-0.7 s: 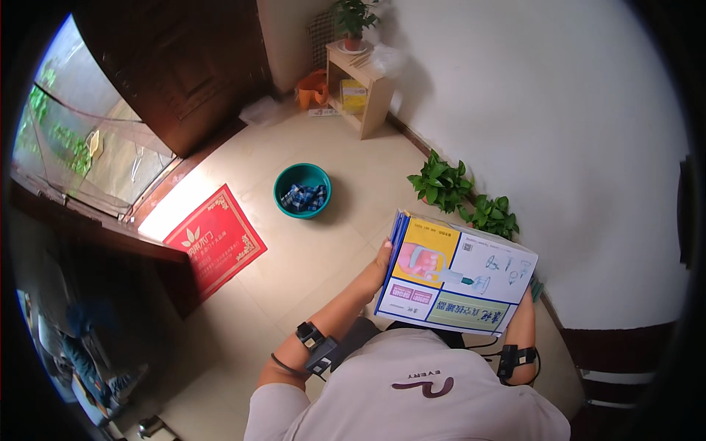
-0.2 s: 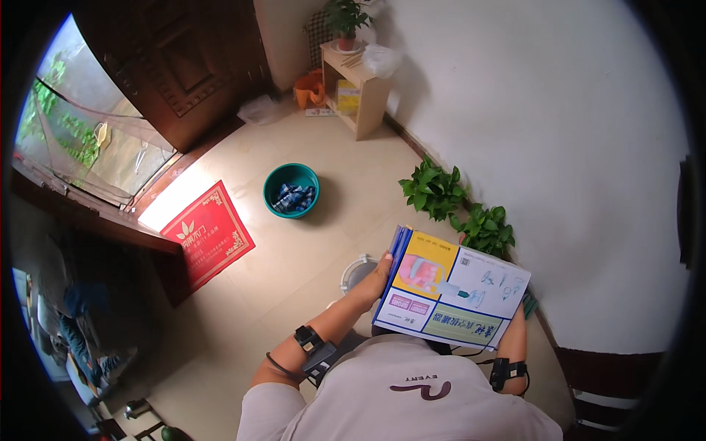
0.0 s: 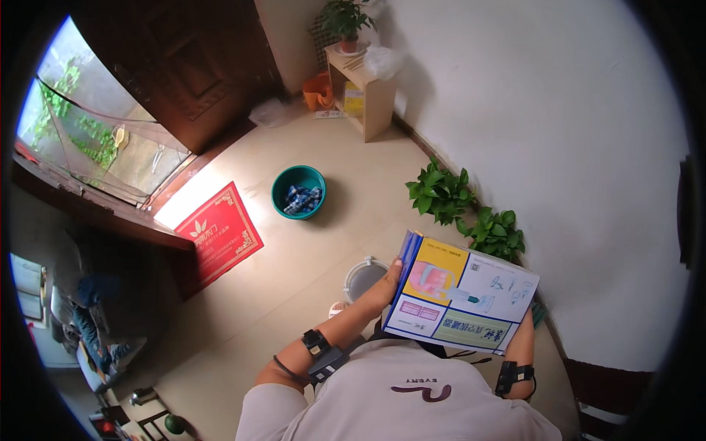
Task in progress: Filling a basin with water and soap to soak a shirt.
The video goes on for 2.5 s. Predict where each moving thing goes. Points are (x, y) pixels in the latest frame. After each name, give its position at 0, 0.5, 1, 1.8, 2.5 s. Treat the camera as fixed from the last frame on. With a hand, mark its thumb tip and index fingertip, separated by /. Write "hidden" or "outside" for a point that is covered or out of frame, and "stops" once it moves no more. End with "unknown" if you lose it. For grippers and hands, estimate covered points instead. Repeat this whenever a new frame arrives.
printed cardboard cupping set box: (460, 294) (444, 288) (433, 287) (408, 256) (367, 266)
left hand: (398, 259)/(412, 264) (379, 267)/(396, 274) (377, 273)/(387, 272) (348, 259)/(356, 253) (344, 299)/(329, 293)

